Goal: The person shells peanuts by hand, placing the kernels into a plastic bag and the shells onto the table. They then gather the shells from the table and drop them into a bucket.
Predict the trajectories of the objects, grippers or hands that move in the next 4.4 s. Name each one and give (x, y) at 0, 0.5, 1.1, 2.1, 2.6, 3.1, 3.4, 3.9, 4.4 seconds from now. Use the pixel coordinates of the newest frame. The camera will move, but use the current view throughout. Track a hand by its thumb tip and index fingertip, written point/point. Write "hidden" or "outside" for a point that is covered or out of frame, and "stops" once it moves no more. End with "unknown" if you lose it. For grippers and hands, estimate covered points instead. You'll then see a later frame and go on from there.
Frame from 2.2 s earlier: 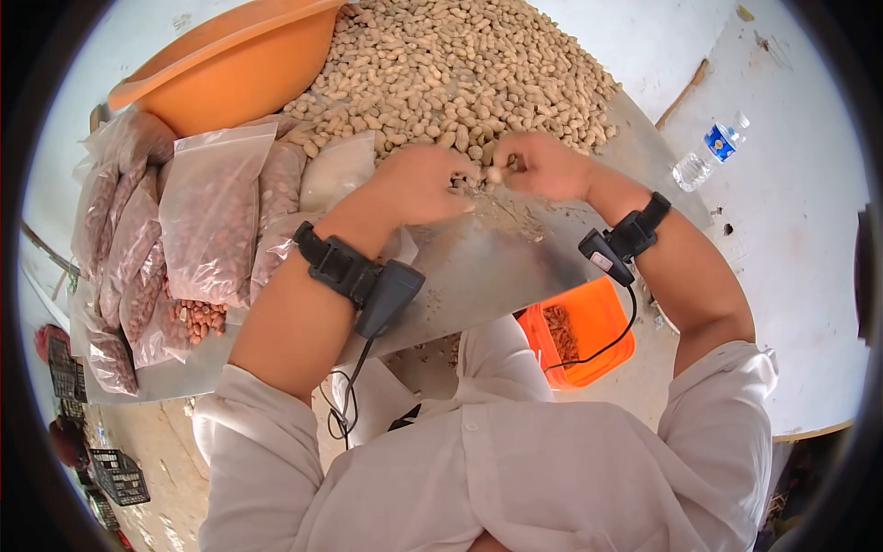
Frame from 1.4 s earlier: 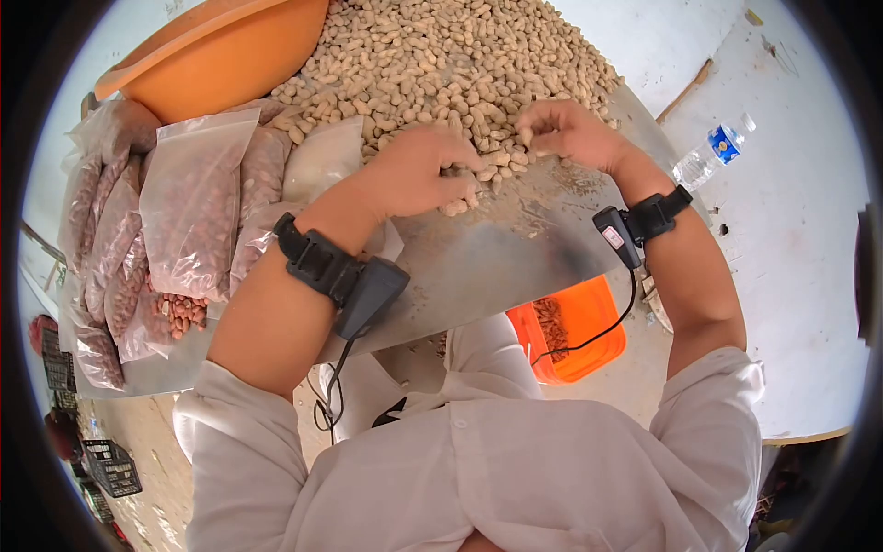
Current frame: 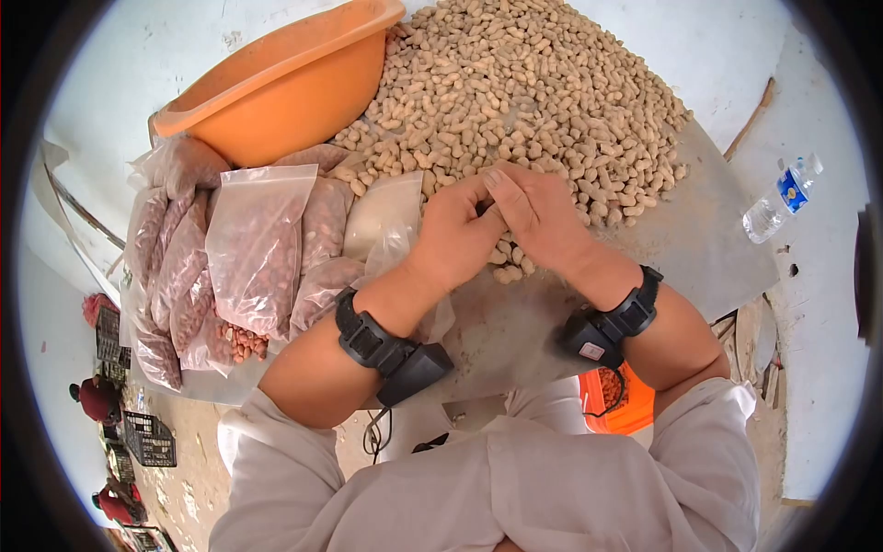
peanut pod: (484, 165) (485, 171) (483, 160) (472, 159) (485, 162) (470, 161) (464, 161) (694, 284) hidden
left hand: (509, 200)/(514, 198) (494, 182)/(504, 190) (481, 163)/(498, 172) (489, 169)/(478, 176) (499, 173)/(497, 175) (460, 171)/(476, 179) (464, 173)/(471, 179) (461, 162)/(475, 166) (448, 164)/(463, 166)
right hand: (491, 180)/(487, 190) (492, 177)/(475, 168) (499, 167)/(473, 156) (496, 166)/(483, 171) (518, 155)/(505, 173) (492, 169)/(486, 162) (491, 166)/(485, 158) (722, 273)/(709, 263) (713, 335)/(711, 328)

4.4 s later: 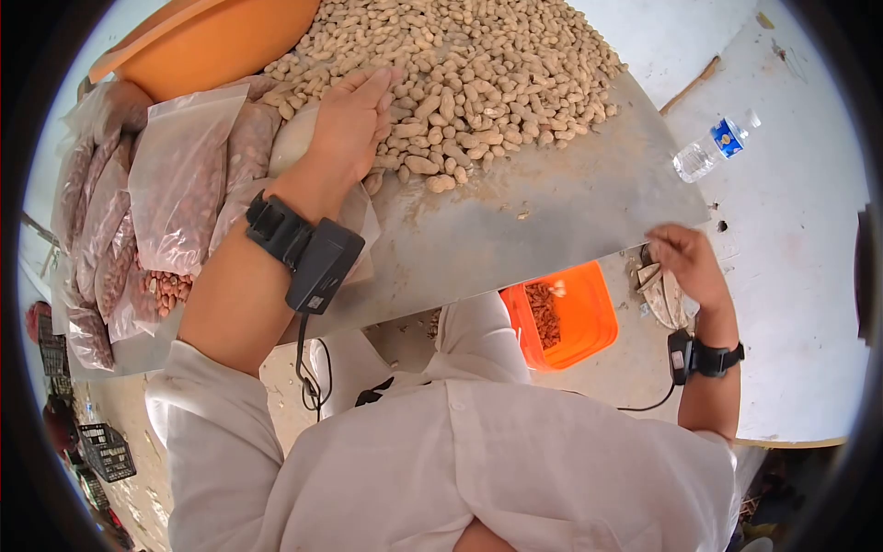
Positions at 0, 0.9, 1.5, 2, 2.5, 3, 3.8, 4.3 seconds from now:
peanut pod: hidden (438, 51) (428, 62) (424, 70) (420, 68) (421, 65) (409, 72) (407, 95)
left hand: (387, 71)/(401, 75) (397, 56)/(415, 69) (421, 74)/(427, 68) (424, 88)/(425, 96) (419, 84)/(421, 102) (422, 80)/(422, 88) (393, 72)/(416, 78) (393, 84)/(407, 91)
right hand: (654, 247)/(650, 242) (453, 55)/(436, 41) (439, 64)/(429, 54) (428, 72)/(420, 80) (431, 68)/(410, 63) (431, 65)/(418, 70) (424, 68)/(412, 68) (418, 102)/(405, 83)

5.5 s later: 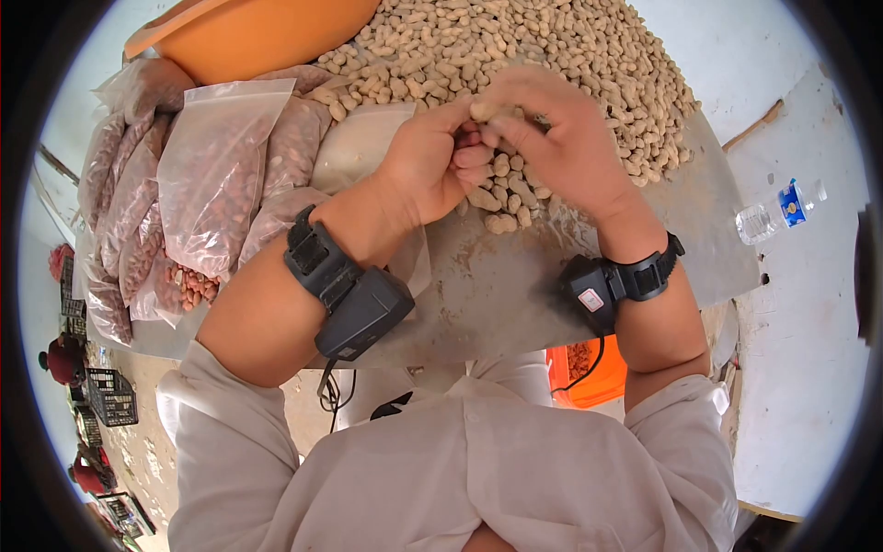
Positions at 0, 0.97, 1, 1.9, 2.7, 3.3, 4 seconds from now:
peanut pod: hidden (512, 118) (513, 111) (503, 106) (496, 88) (511, 83) (487, 91)
handful of red peanut kernels: (466, 138) hidden hidden (467, 124) (456, 111) hidden hidden
left hand: (469, 102)/(482, 119) (478, 98)/(489, 103) (484, 102)/(494, 105) (506, 130)/(500, 131) (494, 112)/(489, 113) (502, 95)/(516, 103) (500, 90)/(508, 101)
right hand: (504, 119)/(493, 107) (521, 114)/(513, 104) (521, 108)/(512, 98) (514, 99)/(509, 100) (518, 94)/(504, 86) (527, 89)/(511, 76) (507, 106)/(492, 88)

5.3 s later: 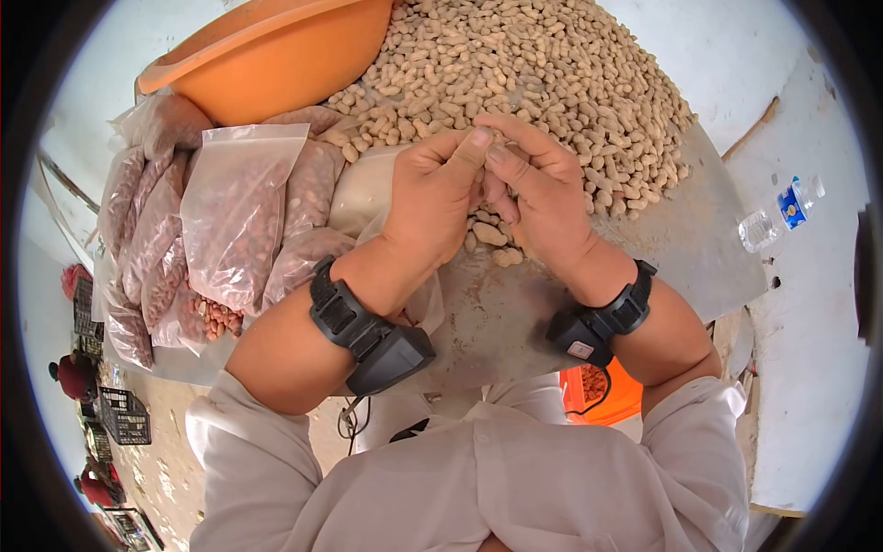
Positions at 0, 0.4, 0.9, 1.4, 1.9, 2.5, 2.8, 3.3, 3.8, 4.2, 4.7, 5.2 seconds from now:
peanut pod: (493, 137) (494, 138) (482, 149) (513, 167) (499, 140) (496, 141) (480, 138) (548, 147) hidden hidden hidden hidden
handful of red peanut kernels: hidden hidden (467, 178) hidden hidden hidden (467, 177) hidden hidden hidden (456, 156) hidden
left hand: (483, 134)/(502, 157) (470, 128)/(493, 142) (472, 147)/(468, 167) (507, 159)/(508, 152) (501, 138)/(510, 140) (495, 140)/(498, 160) (476, 143)/(481, 154) (474, 132)/(493, 135) (450, 122)/(468, 125) (457, 127)/(463, 123) (496, 144)/(500, 137) (487, 141)/(496, 145)
right hand: (494, 150)/(476, 123) (508, 140)/(483, 125) (494, 150)/(474, 133) (516, 135)/(500, 135) (508, 138)/(489, 131) (518, 127)/(496, 127) (497, 143)/(489, 139) (551, 104)/(525, 108) (520, 145)/(512, 134) (502, 154)/(494, 137) (502, 159)/(491, 157) (508, 145)/(493, 156)

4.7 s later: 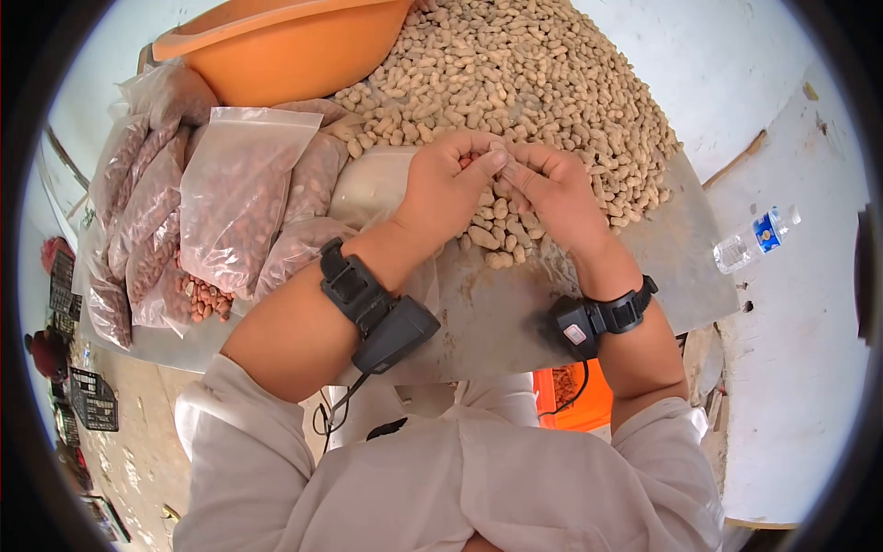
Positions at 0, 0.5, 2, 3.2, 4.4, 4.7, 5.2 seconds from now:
peanut pod: (501, 152) (505, 150) (646, 357) hidden hidden hidden hidden
peanut pod: hidden hidden hidden (517, 172) (503, 166) (508, 156) (508, 153)
handful of red peanut kernels: (465, 161) hidden (460, 182) hidden (470, 167) (470, 164) (475, 173)
left hand: (504, 154)/(506, 148) (496, 150)/(502, 155) (473, 143)/(491, 144) (481, 143)/(488, 145) (504, 160)/(503, 160) (502, 155)/(504, 155) (488, 147)/(509, 154)
right hand: (507, 168)/(495, 166) (515, 156)/(499, 164) (652, 368)/(640, 351) (526, 182)/(517, 167) (504, 174)/(496, 179) (516, 163)/(507, 172) (522, 158)/(510, 167)

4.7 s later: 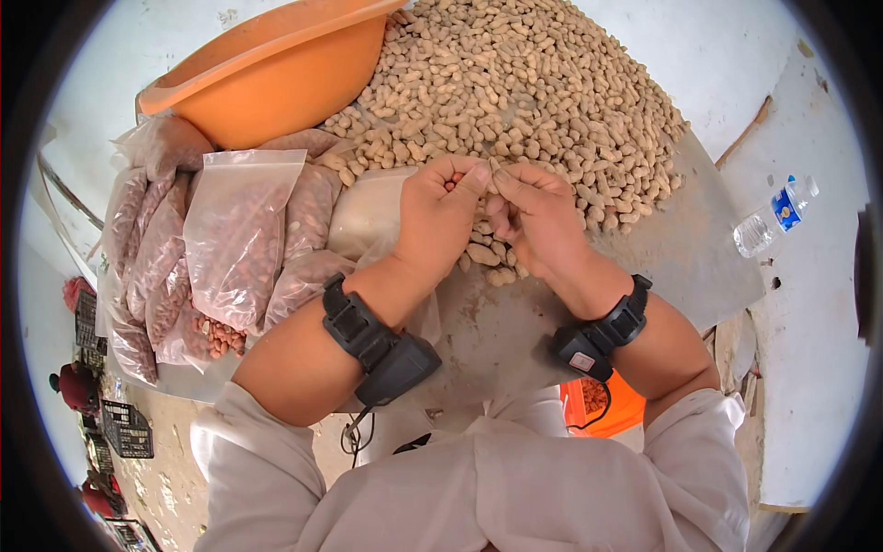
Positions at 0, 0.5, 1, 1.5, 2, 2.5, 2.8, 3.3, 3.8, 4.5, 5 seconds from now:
clear plastic bag, nearly empty: (367, 215) (367, 215) (367, 215) (367, 215) (367, 215) (367, 215) (367, 215) (393, 320) (378, 334) (384, 301) (363, 224)
peanut pod: (493, 168) (491, 165) (484, 176) (486, 164) (680, 362) hidden hidden hidden hidden hidden hidden
handful of red peanut kernels: (451, 184) (458, 193) (464, 202) (465, 206) hidden hidden hidden (498, 311) (412, 319) (378, 354) hidden
left hand: (485, 169)/(489, 168) (470, 163)/(493, 165) (469, 170)/(475, 183) (474, 171)/(481, 178) (460, 148)/(481, 151) (451, 119)/(471, 143) (562, 306)/(548, 296) (428, 308)/(415, 294) (371, 335)/(373, 317) (342, 302)/(345, 279) (561, 126)/(561, 122)
right hand: (502, 174)/(494, 186) (507, 169)/(496, 180) (502, 184)/(492, 170) (513, 177)/(499, 156) (695, 370)/(685, 358) (674, 362)/(627, 328) (558, 266)/(504, 253) (517, 248)/(488, 255) (421, 231)/(393, 250) (506, 205)/(487, 184) (504, 286)/(474, 266)

